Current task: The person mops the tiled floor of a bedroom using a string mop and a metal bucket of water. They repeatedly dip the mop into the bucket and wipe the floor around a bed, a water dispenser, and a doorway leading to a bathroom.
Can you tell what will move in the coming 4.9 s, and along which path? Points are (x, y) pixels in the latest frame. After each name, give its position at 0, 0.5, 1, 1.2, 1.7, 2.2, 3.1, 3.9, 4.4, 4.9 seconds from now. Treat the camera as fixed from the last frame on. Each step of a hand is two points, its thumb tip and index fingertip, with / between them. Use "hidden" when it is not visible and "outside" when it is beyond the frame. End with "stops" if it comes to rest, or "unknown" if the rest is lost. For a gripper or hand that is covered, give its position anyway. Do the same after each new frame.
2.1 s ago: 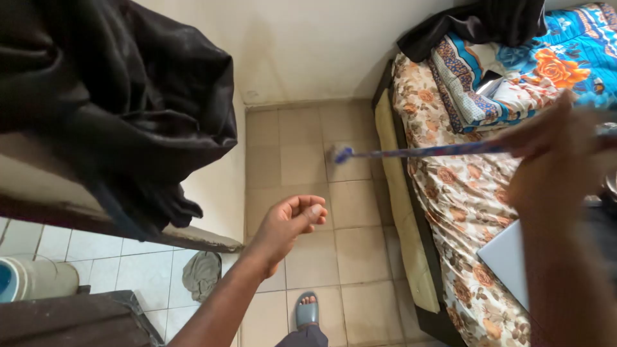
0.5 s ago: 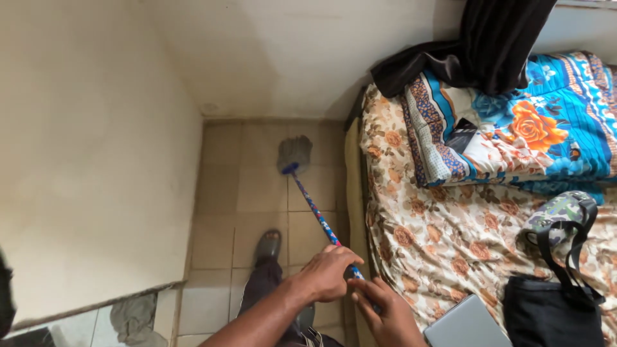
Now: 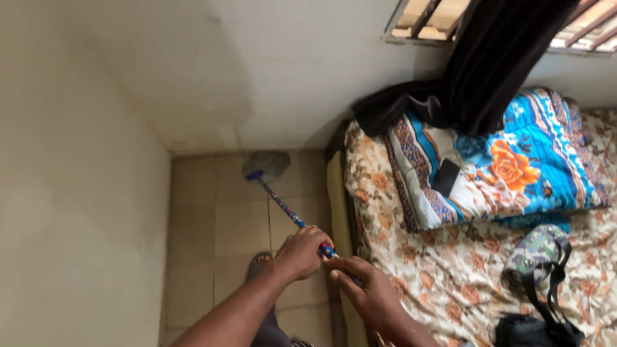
string mop with blue patterned handle: (281, 204) (258, 136) (266, 111) (271, 105) (254, 85) (188, 89) (142, 130) (150, 184) (141, 94) (167, 92)
left hand: (324, 255)/(331, 248) (310, 172)/(307, 173) (312, 139)/(308, 138) (320, 126)/(313, 127) (316, 116)/(297, 128) (258, 115)/(257, 123) (212, 136)/(199, 149) (206, 182)/(212, 187) (201, 118)/(202, 127) (233, 120)/(228, 132)
right hand: (334, 274)/(325, 265) (312, 142)/(308, 158) (323, 91)/(326, 108) (334, 75)/(318, 85) (319, 63)/(314, 76) (241, 48)/(236, 65) (154, 46)/(178, 55) (132, 95)/(154, 100) (125, 29)/(156, 32) (155, 33)/(168, 53)

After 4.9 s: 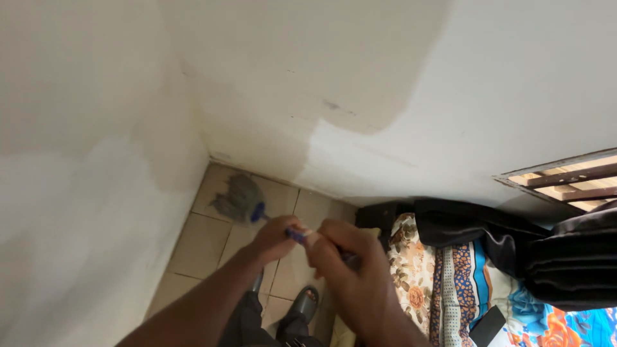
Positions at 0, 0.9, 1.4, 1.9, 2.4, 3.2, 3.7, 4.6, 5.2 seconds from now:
string mop with blue patterned handle: (266, 218) (235, 206) (270, 222) (369, 248) (439, 286) outside outside outside outside
left hand: (311, 232)/(300, 239) (261, 232)/(263, 227) (296, 243)/(292, 246) (370, 266)/(362, 259) (417, 299)/(421, 285) outside outside outside outside
right hand: (308, 237)/(314, 269) (295, 281)/(301, 294) (329, 310)/(360, 328) outside outside outside outside outside outside

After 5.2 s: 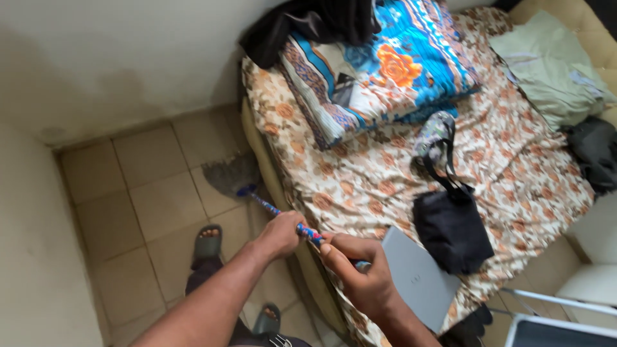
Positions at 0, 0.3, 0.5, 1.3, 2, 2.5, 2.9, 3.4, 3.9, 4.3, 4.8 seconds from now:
string mop with blue patterned handle: (268, 205) (299, 276) (300, 305) (208, 189) (95, 104) (49, 210) outside outside (22, 241) (0, 126) (56, 138)
left hand: (297, 231)/(306, 232) (343, 291)/(340, 295) (354, 315)/(340, 314) (258, 216)/(263, 221) (170, 136)/(166, 143) (147, 205)/(143, 198) (177, 277)/(181, 290) (186, 306)/(187, 309) (111, 209)/(122, 212) (102, 146)/(95, 145) (148, 177)/(131, 165)
right hand: (323, 244)/(342, 271) (386, 299)/(384, 324) (384, 308)/outside (229, 171)/(255, 202) (100, 77)/(107, 101) (62, 145)/(84, 167) (138, 285)/(152, 299) (95, 321)/(131, 327) outside/(16, 187) outside/(10, 126) (43, 182)/(75, 188)

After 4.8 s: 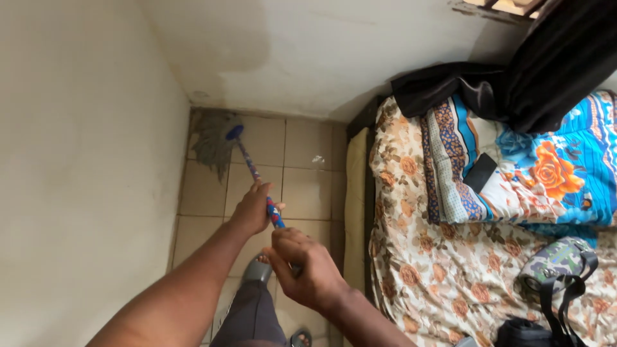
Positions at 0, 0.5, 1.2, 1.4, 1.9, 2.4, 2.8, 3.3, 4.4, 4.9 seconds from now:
string mop with blue patterned handle: (251, 165) (344, 279) outside outside outside outside outside outside outside outside
left hand: (284, 205)/(272, 185) (349, 299)/(354, 270) outside outside outside outside outside outside outside outside
right hand: (266, 249)/(286, 265) outside outside outside outside outside outside outside outside outside

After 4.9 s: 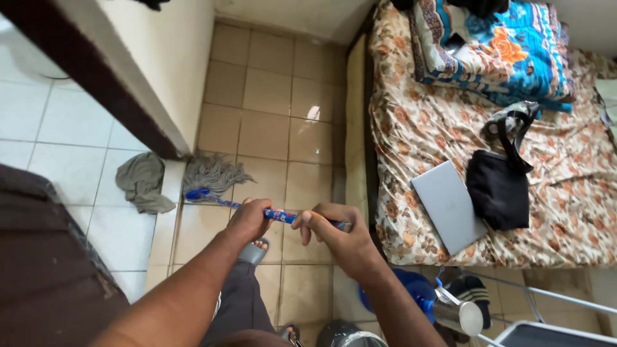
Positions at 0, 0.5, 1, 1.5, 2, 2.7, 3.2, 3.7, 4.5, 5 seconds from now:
string mop with blue patterned handle: (227, 203) outside outside (235, 319) (281, 178) (354, 180) (404, 308) outside outside outside
left hand: (272, 216)/(274, 216) (288, 304)/(288, 303) (284, 337)/(280, 339) (272, 271)/(272, 288) (302, 185)/(303, 194) (358, 219)/(350, 195) (399, 328)/(400, 321) outside outside outside
right hand: (298, 216)/(317, 246) outside outside (296, 318)/(326, 320) (342, 191)/(365, 200) (371, 239)/(381, 259) outside outside outside outside

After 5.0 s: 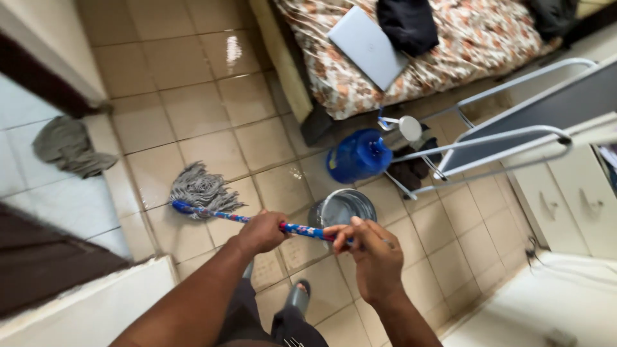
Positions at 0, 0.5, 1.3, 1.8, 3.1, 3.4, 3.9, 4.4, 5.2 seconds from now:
string mop with blue patterned handle: (231, 217) (212, 279) (333, 331) (371, 267) (232, 145) (204, 151) (202, 243) (274, 345) (311, 320)
left hand: (290, 234)/(284, 234) (261, 260)/(267, 261) (352, 276)/(351, 294) (377, 256)/(376, 252) (264, 176)/(265, 174) (252, 172)/(249, 168) (253, 227)/(248, 231) (305, 288)/(294, 311) (325, 259)/(322, 282)
right hand: (353, 221)/(360, 248) (300, 296)/(313, 325) outside (436, 341)/outside (292, 185)/(288, 201) (273, 173)/(271, 189) (286, 250)/(310, 266) outside (409, 339)/(436, 344)

